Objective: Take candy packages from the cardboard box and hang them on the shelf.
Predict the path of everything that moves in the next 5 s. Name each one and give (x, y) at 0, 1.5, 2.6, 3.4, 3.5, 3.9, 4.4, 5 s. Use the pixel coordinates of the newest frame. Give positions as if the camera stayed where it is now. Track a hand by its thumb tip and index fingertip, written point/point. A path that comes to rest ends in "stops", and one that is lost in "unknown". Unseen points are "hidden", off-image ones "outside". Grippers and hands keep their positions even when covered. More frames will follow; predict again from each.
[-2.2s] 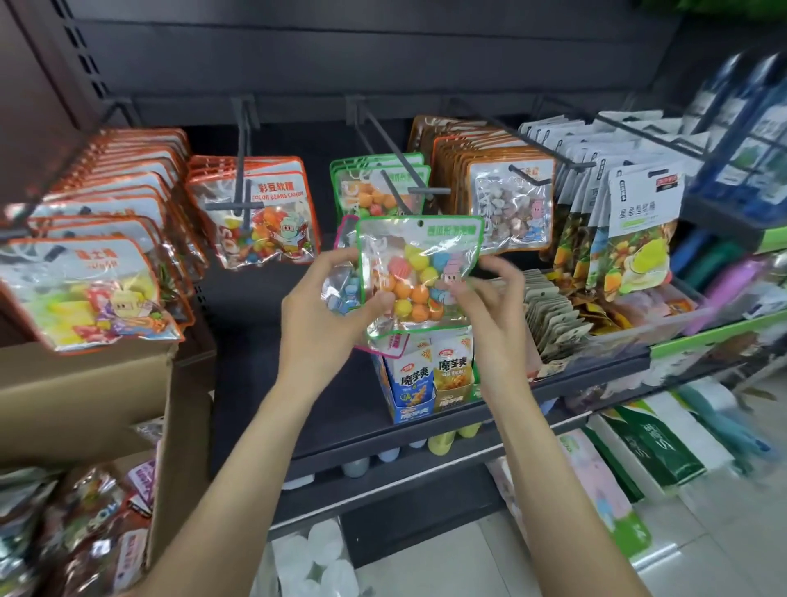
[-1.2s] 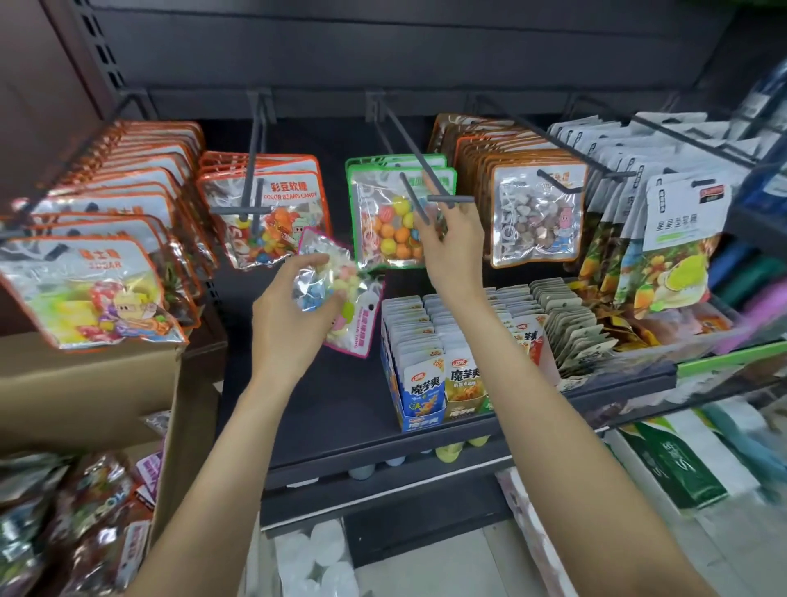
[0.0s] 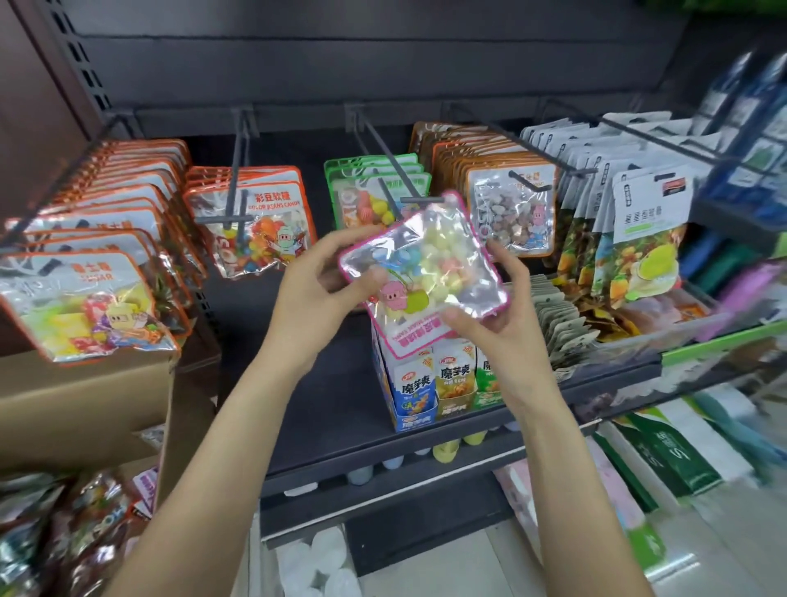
pink-edged marshmallow packet: (424, 273) (411, 268) (376, 186) (370, 203) stops
left hand: (390, 273)/(381, 231) (396, 239)/(393, 215) (373, 204)/(361, 156) (125, 541)/(151, 517) (29, 594)/(63, 553) outside (43, 481)/(56, 456) (163, 462)/(170, 468)
right hand: (445, 310)/(477, 252) (418, 218)/(425, 207) (382, 198)/(402, 159) (246, 502)/(231, 495) (187, 540)/(171, 533) (51, 527)/(51, 519) (123, 474)/(171, 413) (129, 501)/(184, 424)

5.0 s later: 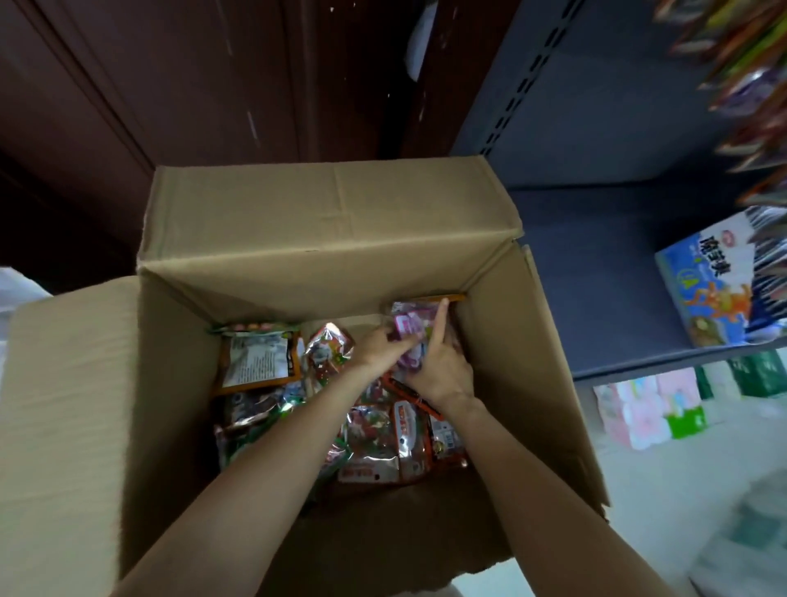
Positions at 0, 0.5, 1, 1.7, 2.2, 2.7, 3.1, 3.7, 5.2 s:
pink-edged marshmallow packet: (418, 332) (398, 327) (389, 373) (756, 517) outside outside outside outside outside
pink-edged marshmallow packet: hidden (385, 330) (330, 390) (715, 570) outside outside outside outside outside
pink-edged marshmallow packet: hidden hidden hidden (668, 512) outside outside outside outside outside
left hand: (421, 333)/(410, 335) (376, 333)/(381, 340) (310, 354)/(325, 370) outside/(733, 463) outside outside outside outside outside
right hand: (395, 369)/(451, 297) (382, 366)/(400, 316) (362, 402)/(435, 280) outside outside outside outside outside outside

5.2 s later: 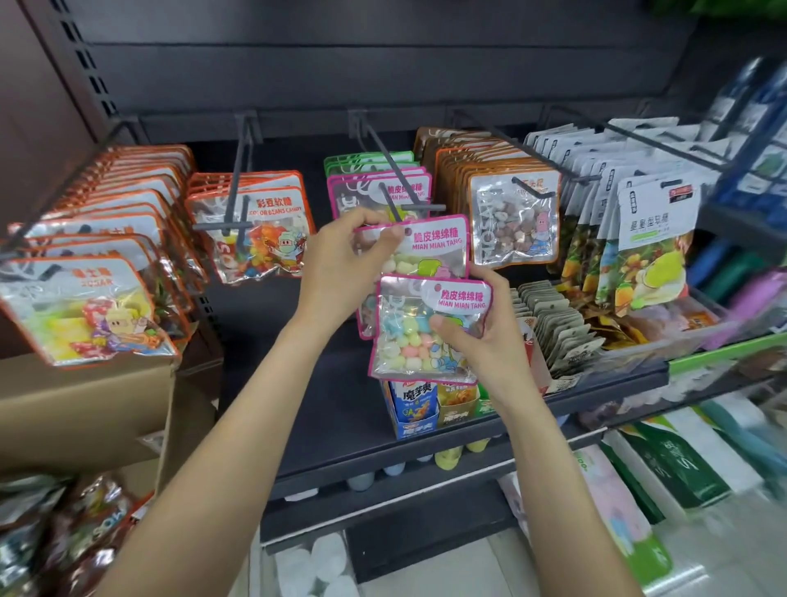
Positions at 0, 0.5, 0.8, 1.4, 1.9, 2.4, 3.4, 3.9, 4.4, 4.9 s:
pink-edged marshmallow packet: (429, 330) (449, 319) (440, 302) (401, 275) (388, 227) (382, 217) hidden hidden hidden hidden
pink-edged marshmallow packet: (414, 256) (388, 228) (387, 219) (382, 207) hidden hidden hidden hidden hidden hidden
green-edged candy ball packet: hidden hidden hidden hidden hidden hidden hidden hidden (17, 490) (35, 492)
left hand: (400, 221)/(396, 223) (377, 188)/(366, 183) (367, 189)/(354, 163) (399, 281)/(385, 233) (385, 237)/(366, 193) (378, 238)/(357, 185) outside outside (28, 525)/(11, 486) (28, 510)/(16, 487)
right hand: (432, 324)/(458, 274) (450, 306)/(489, 251) (444, 291)/(476, 242) (414, 251)/(415, 226) (394, 246)/(404, 200) (393, 247)/(400, 204) (22, 527)/(15, 518) (23, 503)/(45, 454) (13, 478)/(60, 474) (49, 500)/(70, 484)

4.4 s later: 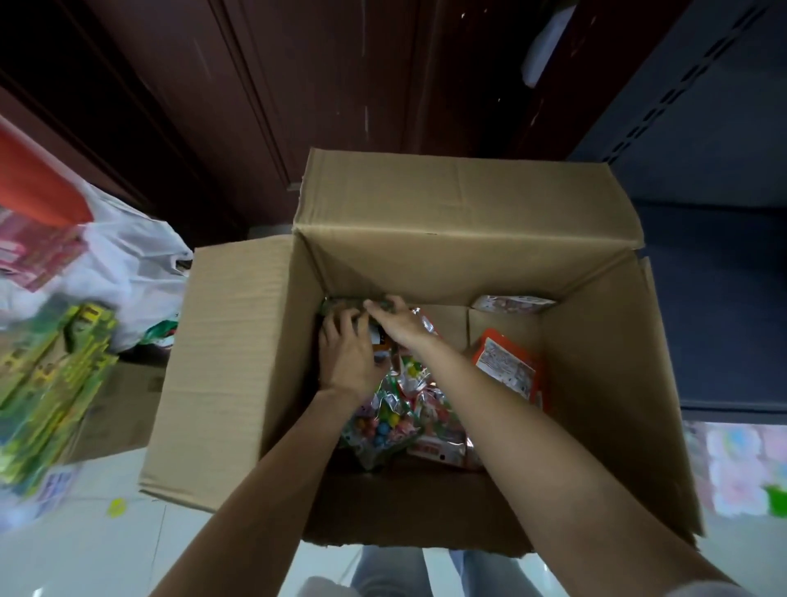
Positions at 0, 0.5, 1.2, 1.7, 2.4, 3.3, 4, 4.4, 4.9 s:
green-edged candy ball packet: (357, 308) (372, 314) (393, 315) (413, 312) (547, 323) outside outside outside outside
brown-edged stone candy packet: hidden hidden (415, 357) (429, 353) (510, 416) outside outside outside outside
brown-edged stone candy packet: hidden hidden hidden hidden (529, 429) outside outside outside outside
left hand: (389, 352)/(360, 306) (401, 344)/(369, 309) (423, 387)/(401, 316) (433, 372)/(419, 307) (536, 357)/(491, 278) outside outside outside outside
right hand: (363, 299)/(381, 298) (393, 330)/(398, 314) (403, 316)/(416, 316) (420, 315)/(430, 305) (572, 369)/(592, 315) outside outside outside outside

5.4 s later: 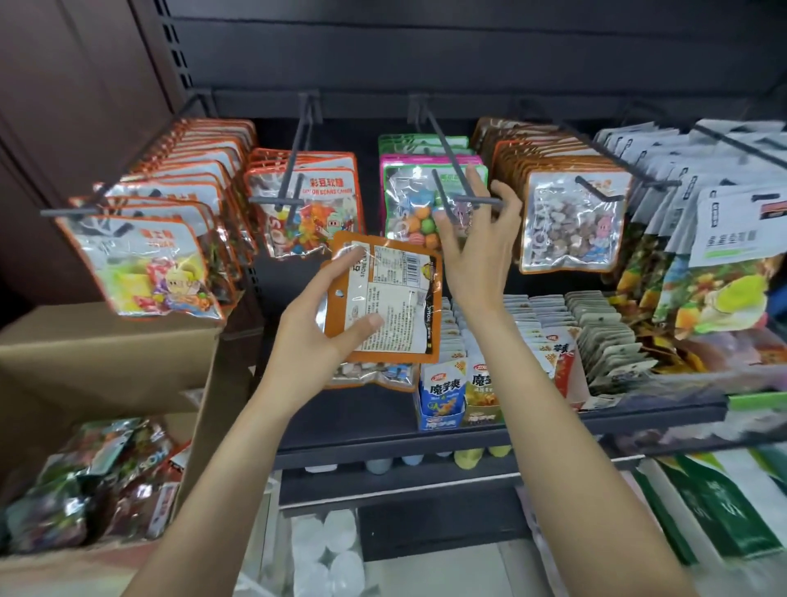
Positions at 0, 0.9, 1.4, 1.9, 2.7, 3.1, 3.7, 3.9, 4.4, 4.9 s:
brown-edged stone candy packet: (385, 299) (604, 324) (601, 311) (616, 241) (560, 219) (605, 201) hidden hidden hidden hidden
brown-edged stone candy packet: (371, 372) (458, 384) (507, 302) (569, 311) (517, 324) (579, 279) (612, 242) (592, 247) (570, 216) (584, 225)
left hand: (380, 315)/(363, 251) (457, 349)/(468, 299) (556, 326)/(543, 255) (580, 250)/(580, 218) (520, 300)/(532, 237) (589, 250)/(585, 191) (594, 214)/(592, 168) (586, 216)/(572, 171) (558, 218)/(551, 160) (551, 236)/(551, 176)
right hand: (444, 213)/(469, 180) (661, 328)/(628, 317) (653, 315)/(682, 261) (641, 229)/(648, 191) (593, 206)/(593, 192) (636, 236)/(633, 207) (656, 219)/(638, 193) (615, 218)/(615, 192) (560, 207)/(584, 185) (601, 227)/(638, 195)

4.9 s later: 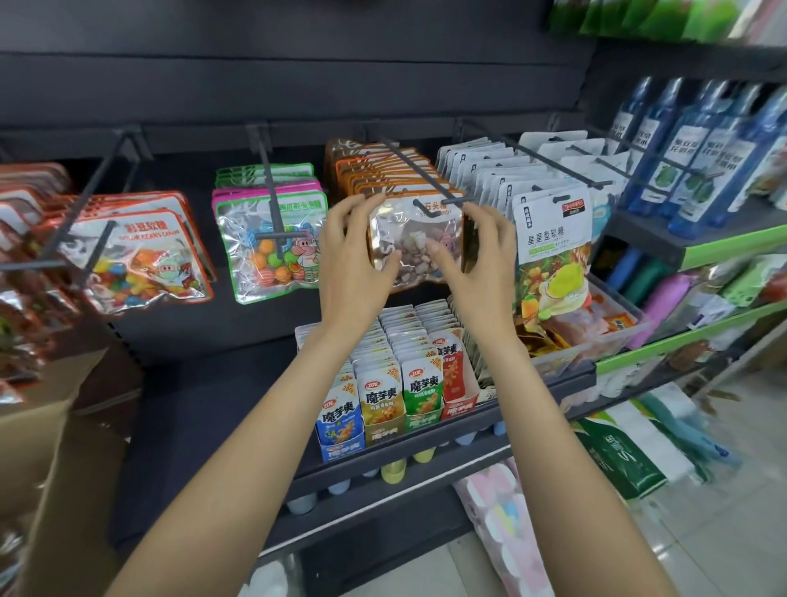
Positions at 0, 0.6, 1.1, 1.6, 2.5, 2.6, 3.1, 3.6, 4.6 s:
brown-edged stone candy packet: (416, 240) (402, 249) stops
left hand: (394, 252)/(381, 197) outside/(20, 582) outside outside outside outside outside outside outside
right hand: (432, 240)/(460, 208) (146, 537)/(131, 535) outside outside outside/(8, 523) outside/(22, 517) outside outside outside

